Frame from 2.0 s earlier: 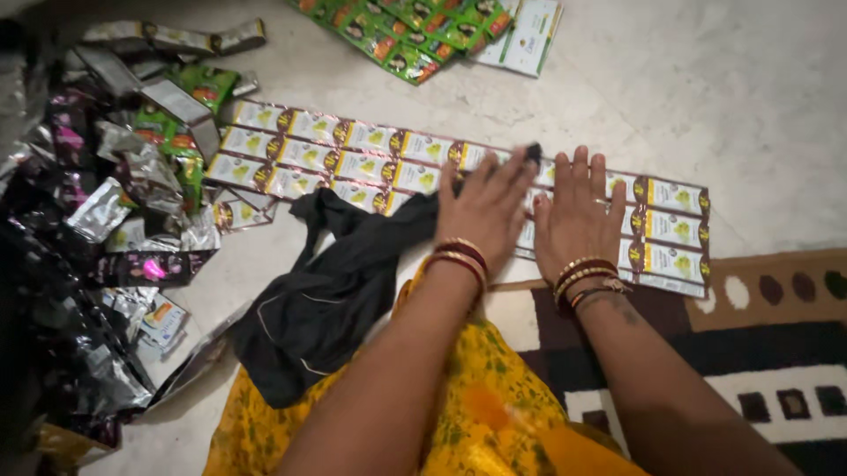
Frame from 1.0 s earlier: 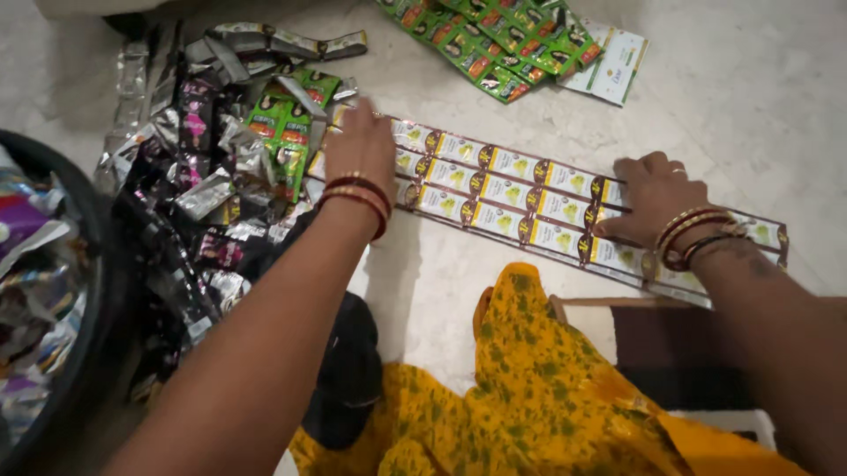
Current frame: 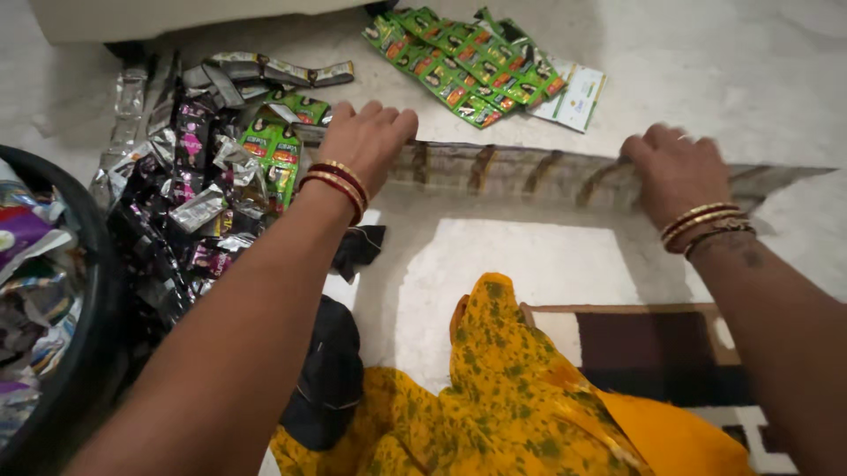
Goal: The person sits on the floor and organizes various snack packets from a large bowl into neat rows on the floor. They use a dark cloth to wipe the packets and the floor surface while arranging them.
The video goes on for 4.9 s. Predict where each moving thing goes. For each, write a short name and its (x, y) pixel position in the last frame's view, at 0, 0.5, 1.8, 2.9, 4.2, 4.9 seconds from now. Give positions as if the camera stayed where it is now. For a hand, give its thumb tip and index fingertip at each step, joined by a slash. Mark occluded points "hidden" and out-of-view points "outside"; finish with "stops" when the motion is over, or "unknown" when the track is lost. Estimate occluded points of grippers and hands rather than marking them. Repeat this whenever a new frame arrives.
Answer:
white and brown sachet sheet: (543, 176) (562, 194) (569, 198) stops
black cloth: (331, 357) (322, 363) (329, 340) (327, 288) (349, 291) (445, 278)
left hand: (382, 149)/(402, 138) (353, 274)/(346, 219) (352, 210)/(356, 181) (435, 190)/(415, 156) (466, 208)/(473, 192) (463, 180)/(459, 141)
right hand: (642, 181)/(630, 160) (599, 221)/(583, 209) (468, 231)/(476, 180) (508, 206)/(528, 162) (510, 181)/(535, 140) (485, 183)/(508, 139)

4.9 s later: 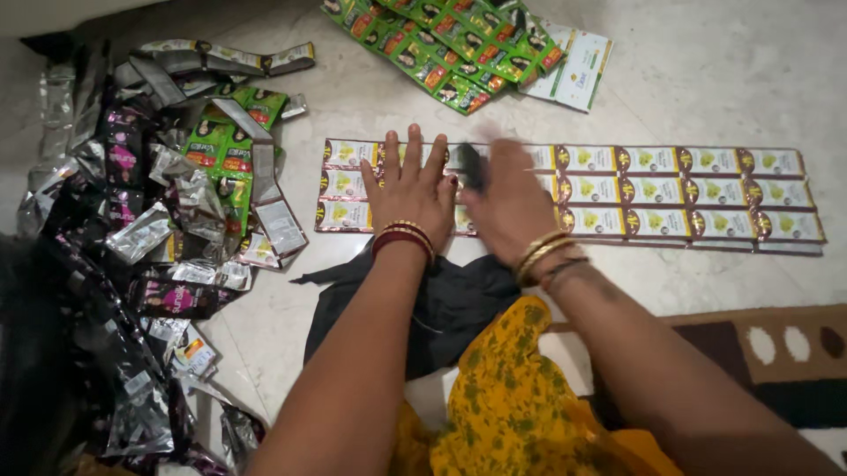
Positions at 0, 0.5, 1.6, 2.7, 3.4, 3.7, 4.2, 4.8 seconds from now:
white and brown sachet sheet: (566, 193) (566, 193) (501, 215) (485, 215) (485, 215) (485, 215) (470, 225) (392, 256)
black cloth: (430, 307) (496, 285) (468, 325) (522, 296) (518, 298) (517, 314) (447, 363) (447, 363)
left hand: (448, 182)/(442, 137) (447, 183)/(440, 139) (374, 232)/(361, 192) (524, 212)/(511, 156) (519, 216)/(512, 161) (474, 222)/(477, 168) (396, 267)/(376, 208) (298, 277)/(289, 236)
right hand: (473, 189)/(499, 136) (596, 169)/(617, 127) (477, 235)/(475, 178) (605, 189)/(626, 148) (653, 163)/(686, 131) (662, 218)/(719, 192) (525, 247)/(526, 213) (420, 257)/(410, 212)

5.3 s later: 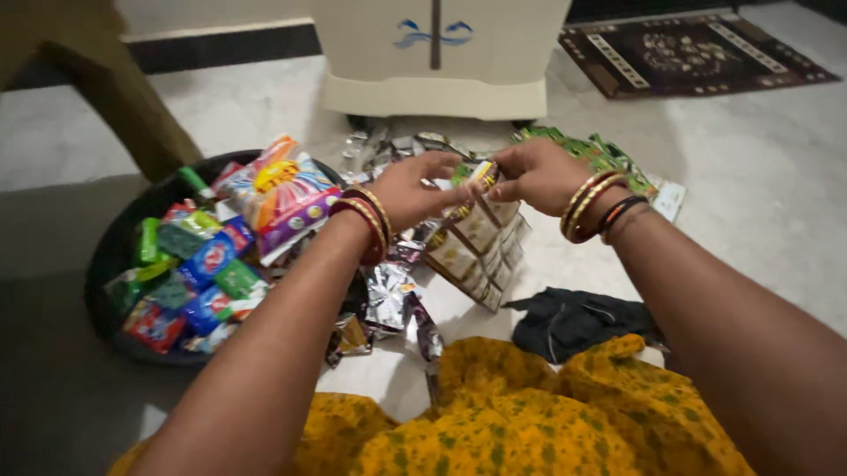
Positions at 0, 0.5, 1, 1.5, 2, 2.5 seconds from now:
white and brown sachet sheet: (476, 238) (355, 214) (307, 228) (306, 170) (276, 164) (295, 161)
left hand: (473, 201)/(454, 158) (335, 197)/(337, 166) (243, 156)/(241, 104) (276, 164)/(249, 138) (236, 141)/(206, 118) (264, 137)/(225, 105)
right hand: (491, 198)/(480, 188) (354, 187)/(372, 123) (296, 203)/(295, 173) (310, 142)/(318, 126) (303, 215)/(308, 184) (326, 182)/(330, 152)

